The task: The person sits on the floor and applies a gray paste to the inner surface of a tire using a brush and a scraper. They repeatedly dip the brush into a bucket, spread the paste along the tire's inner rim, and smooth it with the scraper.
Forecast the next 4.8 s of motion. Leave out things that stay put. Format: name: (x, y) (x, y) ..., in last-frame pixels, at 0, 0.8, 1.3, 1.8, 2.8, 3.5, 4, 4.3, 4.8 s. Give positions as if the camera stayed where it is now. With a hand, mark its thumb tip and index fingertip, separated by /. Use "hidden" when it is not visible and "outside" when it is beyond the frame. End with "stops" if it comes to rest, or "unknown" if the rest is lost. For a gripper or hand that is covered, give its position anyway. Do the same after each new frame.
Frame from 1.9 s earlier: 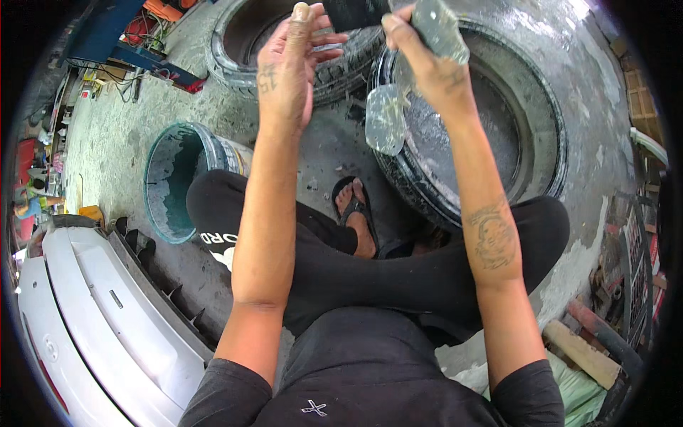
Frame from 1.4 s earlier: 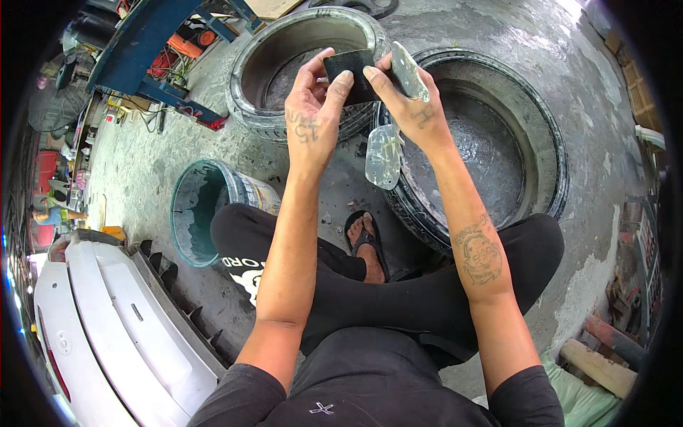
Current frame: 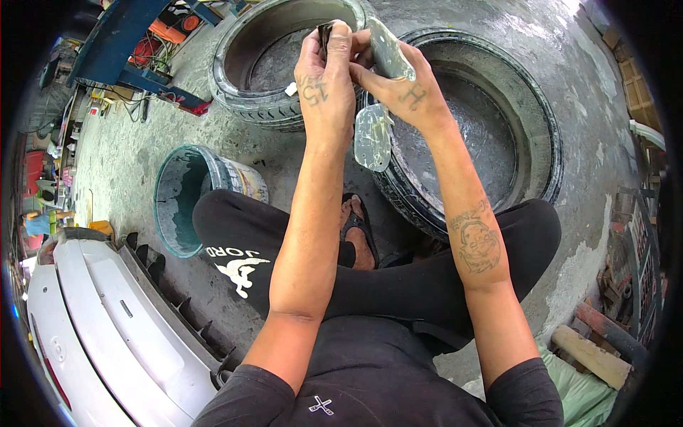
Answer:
flat gray metal bracket: (388, 59) (414, 52) hidden hidden (410, 118) (384, 113) (410, 98) (412, 97) (424, 98)
black sandpaper sheet: (326, 39) (315, 55) (296, 117) (277, 121) (368, 136) (364, 136) (376, 148) (349, 140) (227, 127)
left hand: (343, 27)/(354, 28) (287, 37)/(305, 33) (273, 105)/(287, 101) (250, 112)/(265, 109) (381, 134)/(369, 135) (377, 130)/(367, 133) (399, 157)/(386, 136) (345, 124)/(351, 123) (233, 112)/(235, 109)
right hand: (352, 69)/(354, 45) (370, 38)/(374, 43) unknown

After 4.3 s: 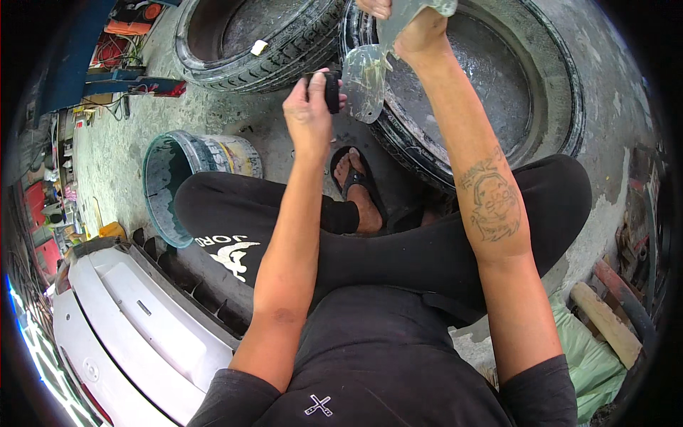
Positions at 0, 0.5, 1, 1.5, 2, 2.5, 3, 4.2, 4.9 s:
flat gray metal bracket: (391, 28) (411, 29) (405, 39) (388, 32) (353, 37) (445, 88) (430, 74) (478, 91) (446, 59)
black sandpaper sheet: (329, 92) (184, 111) (207, 160) (220, 184) (172, 174) (272, 38) (356, 12) (351, 12) (370, 28)
gray sanding block: hidden hidden (222, 193) (234, 188) (178, 176) (284, 42) (335, 26) (256, 59) (316, 43)
left hand: (320, 74)/(329, 72) (185, 95)/(188, 90) (201, 169)/(198, 163) (226, 192)/(234, 180) (171, 170)/(169, 167) (252, 27)/(260, 18) (303, 0)/outside (277, 38)/(272, 18) (376, 43)/(326, 10)
right hand: outside outside outside/(461, 1) outside outside (381, 32)/(377, 23) (393, 27)/(394, 30) (396, 22)/(401, 29) (378, 3)/(372, 25)

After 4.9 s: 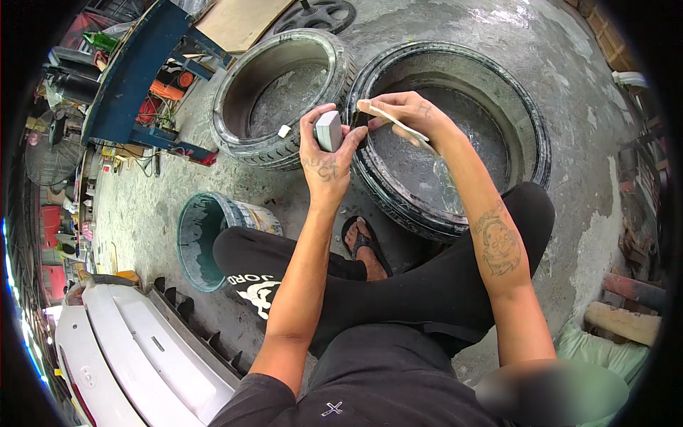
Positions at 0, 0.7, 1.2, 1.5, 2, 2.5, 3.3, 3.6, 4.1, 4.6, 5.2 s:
flat gray metal bracket: (411, 132) (439, 138) (412, 145) (396, 167) (398, 161) (378, 162) (419, 147) (435, 151) (435, 152) (407, 150) (425, 96)
black sandpaper sheet: (361, 120) (359, 134) (319, 133) (336, 130) (350, 130) (334, 124) (330, 138) (345, 138) (351, 138) (348, 123) (329, 148)
gray sanding block: (329, 131) (301, 125) (309, 122) (325, 120) hidden hidden (340, 123) (353, 121) (357, 122) (357, 107) (336, 138)
left hand: (364, 129)/(334, 109) (331, 121)/(309, 104) (307, 118)/(313, 114) (324, 119)/(332, 116) (315, 118)/(329, 95) (303, 125)/(320, 98) (356, 137)/(321, 110) (367, 138)/(340, 110) (372, 140)/(344, 112) (372, 129)/(336, 88) (346, 150)/(326, 129)
right hand: (364, 102)/(363, 116) (381, 109)/(368, 117) (378, 113)/(392, 121) (345, 145)/(350, 135) (355, 106)/(369, 120) (345, 111)/(360, 114) (355, 112)/(359, 133) (368, 109)/(361, 129) (368, 110)/(353, 124) (361, 112)/(365, 127) (414, 16)/(396, 52)

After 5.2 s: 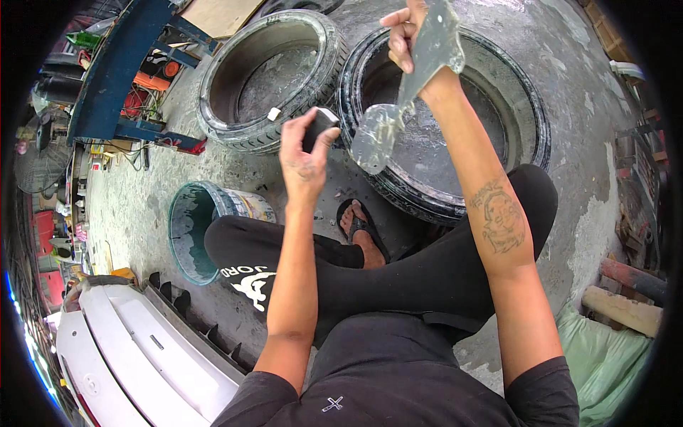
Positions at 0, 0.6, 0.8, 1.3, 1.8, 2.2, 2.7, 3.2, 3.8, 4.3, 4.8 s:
flat gray metal bracket: (420, 73) (356, 99) (352, 101) (374, 105) (378, 115) (369, 113) (361, 111) (369, 105) (371, 109) (357, 113) (353, 112)
black sandpaper sheet: (318, 130) (362, 148) (360, 146) (366, 141) (360, 123) (367, 156) (357, 150) (365, 145) (371, 159) (337, 127) (358, 145)
left hand: (336, 131)/(315, 111) (371, 153)/(364, 133) (367, 153)/(358, 131) (368, 149)/(368, 129) (361, 124)/(358, 108) (374, 159)/(374, 143) (360, 155)/(360, 141) (370, 150)/(369, 135) (374, 164)/(376, 151) (341, 128)/(332, 114) (360, 156)/(362, 140)
right hand: outside/(388, 27) (350, 49)/(336, 92) (323, 74)/(335, 101) (349, 68)/(337, 68) (355, 57)/(344, 62) (329, 93)/(321, 80) (371, 74)/(322, 78) (354, 67)/(328, 69) (381, 76)/(332, 71) (359, 80)/(320, 80) (318, 69)/(320, 99)

